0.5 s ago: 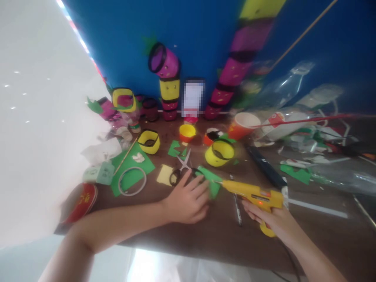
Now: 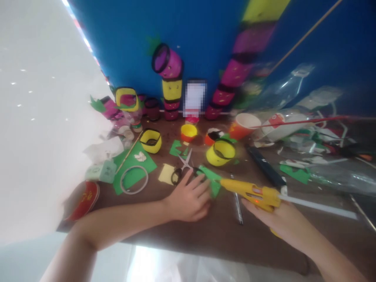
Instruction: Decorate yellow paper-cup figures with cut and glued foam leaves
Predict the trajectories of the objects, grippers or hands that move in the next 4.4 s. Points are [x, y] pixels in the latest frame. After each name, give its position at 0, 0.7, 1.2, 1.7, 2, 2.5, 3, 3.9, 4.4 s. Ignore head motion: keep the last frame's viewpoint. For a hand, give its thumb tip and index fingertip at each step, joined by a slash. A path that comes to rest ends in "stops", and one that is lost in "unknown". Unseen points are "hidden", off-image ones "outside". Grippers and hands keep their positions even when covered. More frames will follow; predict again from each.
yellow hot glue gun: [257, 195] [282, 215] [263, 214] [258, 211] [258, 210] [264, 211] [270, 202] [282, 186] [282, 186]
tiny pale yellow foam piece: hidden hidden [205, 182] [204, 181] [204, 181] [204, 180] [208, 183] [234, 199] [237, 192]
left hand: [209, 206]/[211, 192] [211, 191]/[213, 190] [206, 184]/[208, 184] [204, 182]/[205, 184] [204, 182]/[205, 184] [205, 182]/[205, 186] [207, 185]/[207, 190] [224, 205]/[240, 208] [235, 193]/[234, 199]
right hand: [242, 200]/[240, 196] [254, 211]/[253, 210] [239, 212]/[240, 217] [236, 209]/[234, 209] [235, 209]/[235, 205] [242, 208]/[244, 210] unknown

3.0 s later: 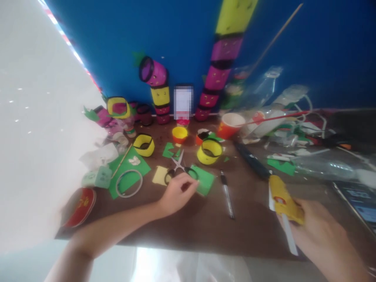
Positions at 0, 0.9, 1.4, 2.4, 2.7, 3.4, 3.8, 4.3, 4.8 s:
yellow hot glue gun: [247, 193] [253, 180] stops
tiny pale yellow foam piece: [198, 180] [219, 193] [222, 186] [226, 190] [227, 192] [227, 194] [229, 196] [227, 202] [229, 207]
left hand: [197, 183]/[197, 187] [210, 199]/[224, 201] [219, 188]/[220, 193] [224, 194]/[227, 196] [225, 195]/[228, 197] [220, 200]/[233, 198] [223, 204]/[234, 197] [220, 197]/[230, 193] [225, 205]/[232, 197]

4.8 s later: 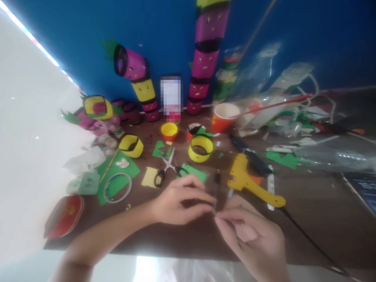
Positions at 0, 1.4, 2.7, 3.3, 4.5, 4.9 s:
tiny pale yellow foam piece: [214, 213] [215, 212] [198, 223] [199, 223] hidden hidden
left hand: [210, 211]/[218, 202] [211, 211]/[215, 209] [192, 221]/[196, 217] [191, 233]/[186, 228] [190, 236]/[183, 232] [191, 237]/[184, 232]
right hand: [217, 218]/[218, 220] [217, 217]/[217, 218] [213, 235]/[207, 228] [213, 236]/[206, 229] [214, 236]/[202, 232] [216, 232]/[203, 231]

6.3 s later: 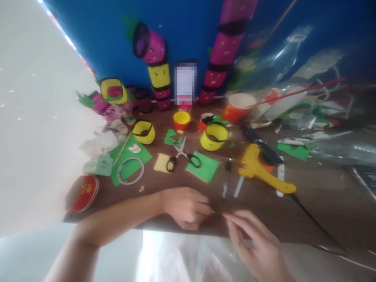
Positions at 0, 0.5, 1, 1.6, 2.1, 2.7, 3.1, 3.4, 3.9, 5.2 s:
round yellow cup figure with black rim: [214, 137] [214, 137] [214, 137] [214, 137] [214, 137] [224, 144] [226, 152] stops
tiny pale yellow foam piece: hidden hidden hidden hidden hidden [260, 166] [247, 160] [244, 161] [243, 162] [242, 168]
left hand: [203, 224]/[198, 218] [205, 235]/[197, 229] [205, 238]/[194, 233] [204, 226]/[215, 225] [222, 144]/[206, 105] [233, 131]/[214, 112] [236, 140]/[215, 126] [236, 143]/[215, 127] [235, 143]/[214, 129] [236, 149]/[216, 129]
right hand: [232, 226]/[223, 221] [222, 239]/[238, 267] [223, 236]/[244, 264] [232, 241]/[230, 259] [246, 192]/[240, 194] [261, 174]/[258, 169] [249, 166]/[248, 163] [246, 167]/[244, 164] [245, 169]/[242, 165] [241, 172]/[242, 168]

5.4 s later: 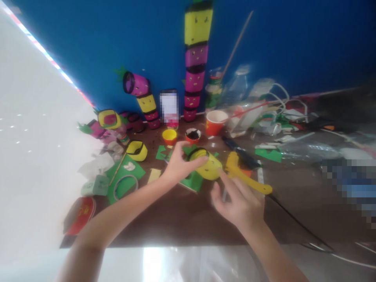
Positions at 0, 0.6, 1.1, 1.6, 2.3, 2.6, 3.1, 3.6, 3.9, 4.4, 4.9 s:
round yellow cup figure with black rim: [206, 164] [210, 167] [209, 168] [211, 170] [202, 166] [198, 155] [204, 153] [200, 155] stops
tiny pale yellow foam piece: hidden hidden hidden hidden [224, 176] hidden hidden hidden hidden [205, 193] [202, 188]
left hand: [206, 158]/[192, 145] [207, 156]/[193, 147] [204, 156]/[192, 150] [205, 159]/[193, 152] [202, 161]/[190, 149] [205, 158]/[196, 135] [210, 159]/[207, 135] [195, 188]/[202, 181] [197, 191]/[202, 186] [202, 195]/[205, 192] [200, 190]/[202, 189]
right hand: [218, 182]/[217, 171] [218, 185]/[216, 173] [220, 189]/[218, 174] [218, 189]/[217, 174] [227, 178]/[225, 175] [227, 175]/[226, 179] [212, 198]/[210, 198] [217, 198]/[210, 201] [216, 195]/[213, 199] [212, 191]/[209, 195] [208, 186]/[206, 190]

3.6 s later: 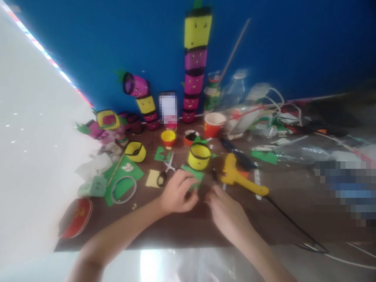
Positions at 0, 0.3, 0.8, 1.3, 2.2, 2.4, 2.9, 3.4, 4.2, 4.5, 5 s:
tiny pale yellow foam piece: hidden hidden [204, 194] [201, 189] [198, 185] [198, 184] [198, 184] [198, 184] hidden hidden hidden
left hand: [193, 189]/[200, 182] [196, 192]/[200, 188] [200, 196]/[204, 193] [198, 191]/[200, 190] [196, 188]/[198, 188] [196, 188]/[198, 187] [197, 188]/[199, 186] [196, 187]/[199, 186] stops
right hand: [214, 199]/[208, 202] [214, 196]/[211, 200] [210, 192]/[208, 196] [206, 187]/[204, 191] [204, 187]/[200, 187] [203, 187]/[199, 186] [204, 188]/[199, 186] [203, 188]/[199, 186] [205, 186]/[198, 185] [204, 186]/[198, 185] [201, 186]/[198, 185]

